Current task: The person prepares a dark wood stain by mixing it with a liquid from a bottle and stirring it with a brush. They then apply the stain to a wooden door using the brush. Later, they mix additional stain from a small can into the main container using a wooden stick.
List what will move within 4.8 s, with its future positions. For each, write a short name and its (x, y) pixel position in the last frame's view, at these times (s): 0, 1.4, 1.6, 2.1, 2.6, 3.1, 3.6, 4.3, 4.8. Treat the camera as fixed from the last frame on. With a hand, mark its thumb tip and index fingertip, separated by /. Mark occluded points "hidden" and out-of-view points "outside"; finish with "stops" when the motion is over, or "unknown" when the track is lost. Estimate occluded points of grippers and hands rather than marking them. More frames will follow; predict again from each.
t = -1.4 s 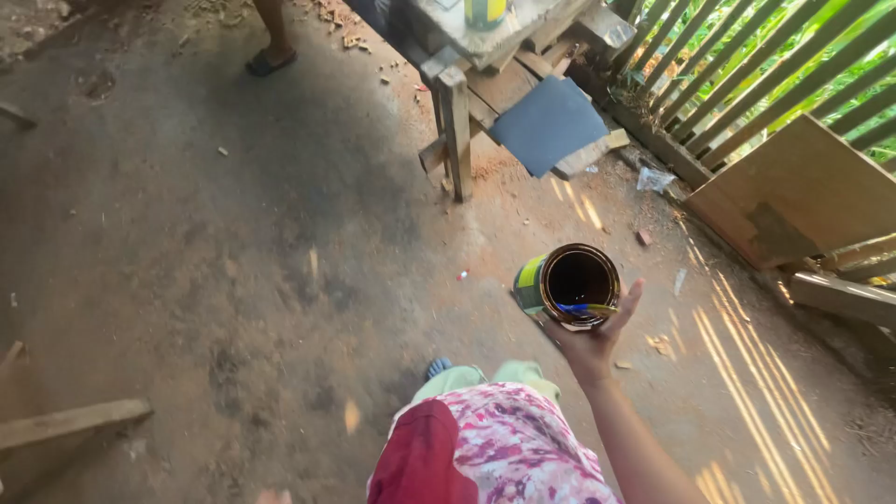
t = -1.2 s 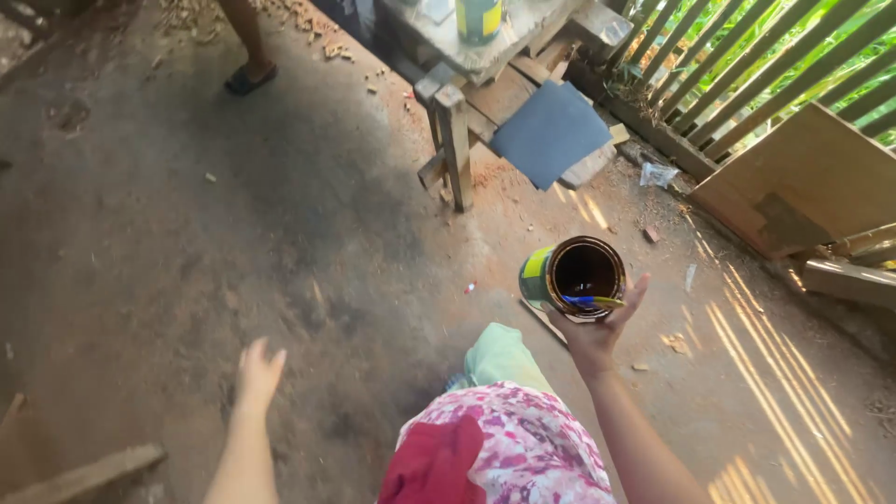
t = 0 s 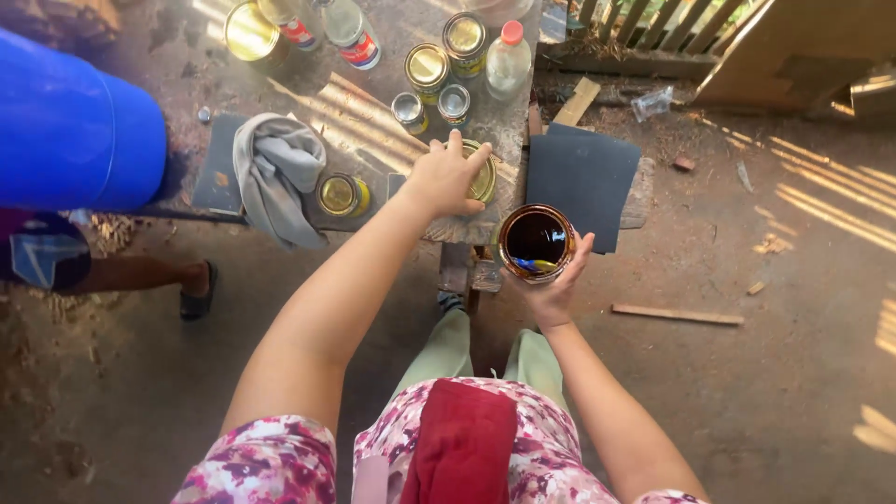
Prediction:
green and yellow can of dark stain: (536, 244) (498, 237) (498, 234) (501, 232) (502, 239) (479, 217) (461, 200) (461, 206) (466, 207)
blue and yellow paintbrush: (531, 265) (530, 232) (533, 230) (534, 229) (530, 237) (508, 211) (478, 190) (475, 195) (482, 197)
green and yellow can of amber liquid: (475, 182) (475, 182) (475, 182) (475, 182) (468, 187) (419, 183) (403, 179) stops
round gold metal lid: (469, 171) (326, 186) (333, 177) (329, 138) stops
left hand: (479, 213)/(490, 143) (368, 221)/(312, 198) (370, 207)/(326, 187) (386, 205)/(344, 186) (473, 213)/(441, 140) (419, 212)/(382, 143) (390, 210)/(376, 136) (387, 222)/(403, 145) (392, 222)/(407, 146)
right hand: (504, 273)/(594, 238) (473, 265)/(556, 239) (472, 265)/(555, 240) (472, 262)/(555, 241) (470, 267)/(557, 248) (454, 245)/(535, 217) (435, 227)/(507, 192) (431, 230)/(504, 197) (435, 232)/(509, 200)

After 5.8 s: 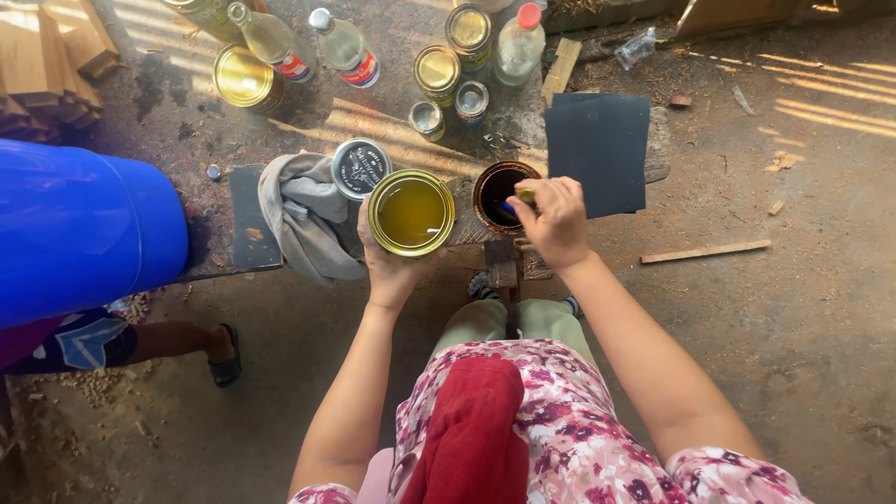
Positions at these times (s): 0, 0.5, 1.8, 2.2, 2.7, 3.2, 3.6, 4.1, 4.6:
blue and yellow paintbrush: (515, 203) (523, 180) (517, 202) (509, 195) (515, 192) (518, 195) (516, 191) (541, 181) (539, 182)
green and yellow can of amber liquid: (410, 214) (393, 234) (408, 203) stops
round gold metal lid: (361, 168) (361, 168) (361, 168) (361, 168) (361, 168) (356, 168) (353, 159) (407, 196) (412, 183)
left hand: (444, 251)/(368, 199) (429, 264)/(355, 227) (448, 228)/(373, 204) (432, 237)/(368, 212) (371, 204)/(369, 127) (363, 200)/(367, 131) (395, 188)/(322, 140) (434, 230)/(377, 195) (444, 191)/(385, 145)
right hand: (511, 197)/(523, 187) (521, 185)/(531, 178) (516, 200)/(522, 191) (506, 193)/(513, 185) (514, 188)/(520, 180) (517, 190)/(525, 180) (517, 187)/(524, 177) (545, 172)/(554, 162) (581, 115)/(586, 101)

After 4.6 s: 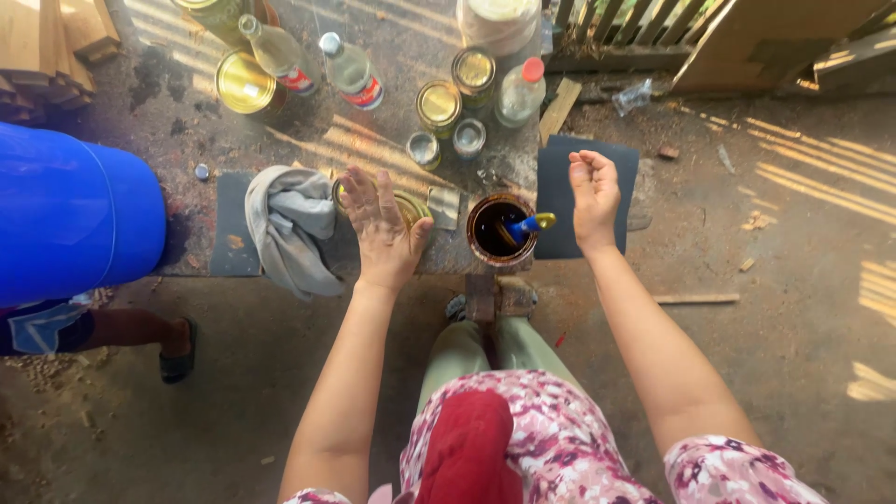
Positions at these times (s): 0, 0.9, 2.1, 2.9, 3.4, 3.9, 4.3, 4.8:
round gold metal lid: (402, 214) (393, 229) stops
clear glass bottle: (519, 95) (624, 81) (538, 404) (535, 420) (573, 343) (542, 269) (533, 258) (549, 267)
red bottle cap: (533, 69) (707, 12) hidden hidden (455, 337) (416, 345) (414, 344) (438, 319)
left hand: (433, 225)/(379, 175) (417, 195)/(388, 161) (546, 367)/(530, 371) (509, 347)/(496, 372) (447, 306)/(457, 323) (405, 325)/(420, 323) (398, 323)/(417, 320) (432, 294)/(442, 300)
right hand: (572, 168)/(578, 154) (616, 85)/(638, 45) (528, 424)/(543, 379) (524, 431)/(545, 395) (548, 364)/(588, 319) (537, 300)/(561, 256) (535, 290)/(555, 241) (524, 281)/(559, 233)

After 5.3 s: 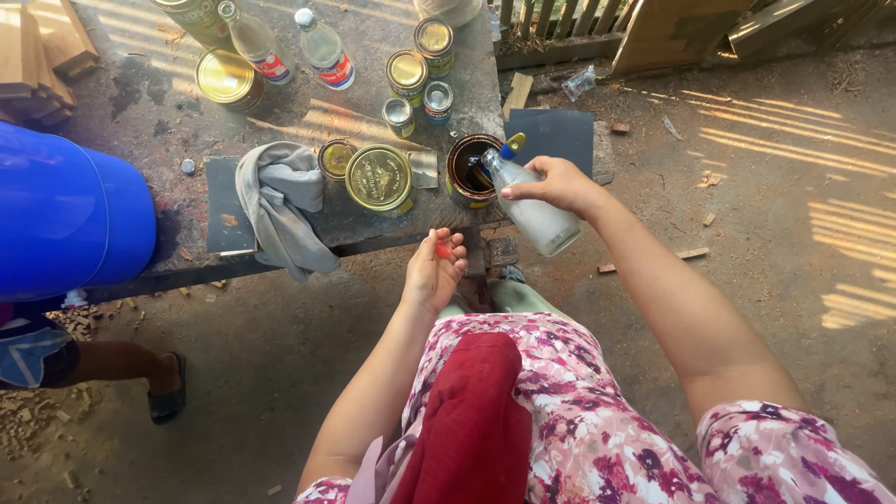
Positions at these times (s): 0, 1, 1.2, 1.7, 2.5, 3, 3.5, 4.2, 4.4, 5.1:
blue and yellow paintbrush: (508, 148) (508, 148) (508, 148) (508, 148) (508, 148) (508, 148) (497, 159) (488, 163) (476, 167) (481, 158)
clear glass bottle: (533, 204) (531, 198) (521, 206) (504, 209) (493, 296) (483, 285) (333, 80) (324, 93) stops
red bottle cap: (444, 251) (443, 243) (448, 229) (441, 213) hidden hidden hidden (300, 64) stops
left hand: (430, 230)/(444, 234) (418, 220)/(451, 233) (429, 204)/(455, 216) (422, 187)/(449, 201) (483, 282)/(474, 269) (475, 268)/(466, 252) (313, 67)/(297, 54) (320, 79)/(294, 47) (333, 120)/(325, 101) (342, 168)/(362, 175)
right hand: (506, 195)/(520, 178) (527, 156)/(500, 180) (530, 165)/(495, 191) (525, 174)/(484, 193) (489, 319)/(499, 269) (467, 304)/(491, 253) (482, 164)/(502, 147) (476, 173)/(482, 167) (468, 170)/(473, 165) (468, 166)/(473, 160)

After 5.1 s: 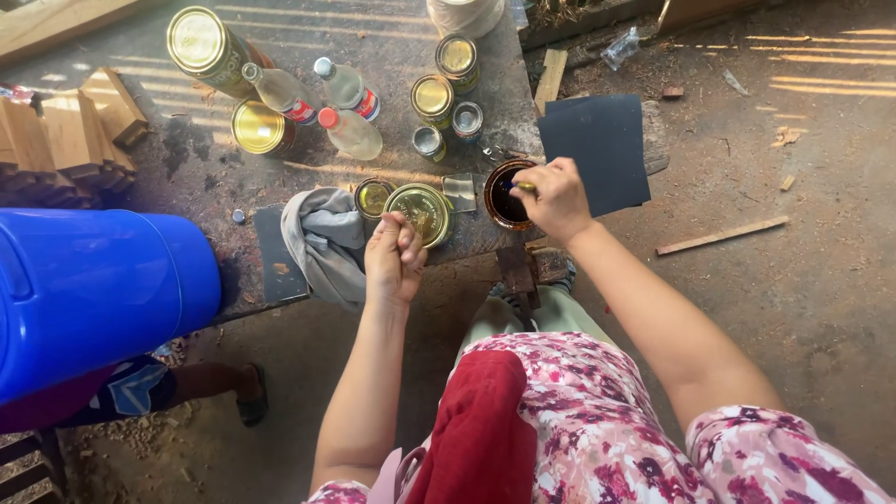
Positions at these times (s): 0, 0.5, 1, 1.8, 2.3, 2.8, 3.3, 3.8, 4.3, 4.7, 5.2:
green and yellow can of dark stain: (512, 195) (512, 195) (512, 195) (512, 195) (512, 195) (515, 197) (526, 198) (628, 215) outside outside outside
blue and yellow paintbrush: (522, 188) (519, 197) (519, 205) (517, 200) (521, 194) (533, 189) (543, 181) (701, 215) outside outside outside
left hand: (383, 218)/(402, 223) (371, 207)/(446, 183) (462, 223)/(446, 184) (435, 197)/(443, 179) (456, 231)/(470, 242) (536, 233)/(478, 181) (543, 227)/(499, 177) (620, 254)/(590, 183) (888, 367)/outside outside outside
right hand: (509, 195)/(514, 188) (510, 200)/(515, 190) (512, 207)/(517, 196) (508, 205)/(513, 193) (510, 204)/(514, 194) (520, 202)/(526, 191) (527, 194)/(532, 186) (678, 223)/(687, 218) outside outside outside

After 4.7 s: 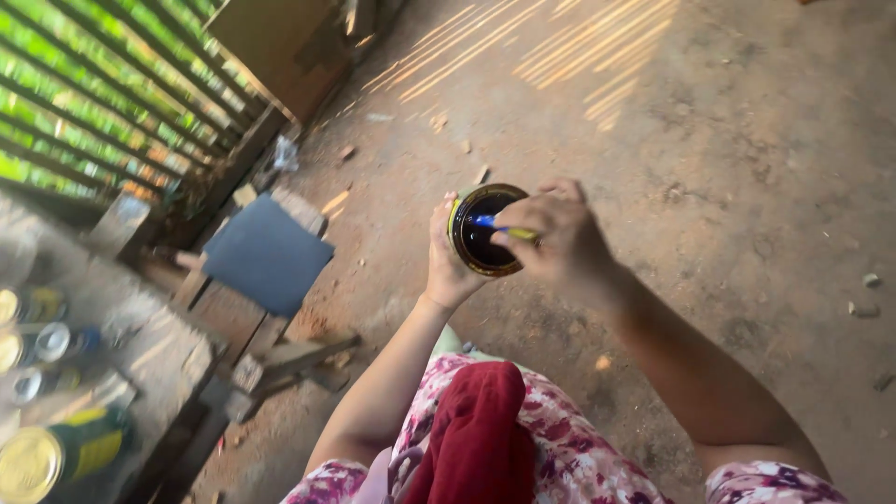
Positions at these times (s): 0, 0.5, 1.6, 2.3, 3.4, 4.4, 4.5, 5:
green and yellow can of dark stain: (489, 230) (602, 132) outside outside outside outside outside outside
blue and yellow paintbrush: (501, 227) (624, 130) outside outside outside outside outside outside
left hand: (511, 262)/(447, 205) (591, 185)/(561, 119) outside outside outside outside outside outside
right hand: (496, 231)/(503, 216) (619, 135)/(633, 120) outside outside outside outside outside outside

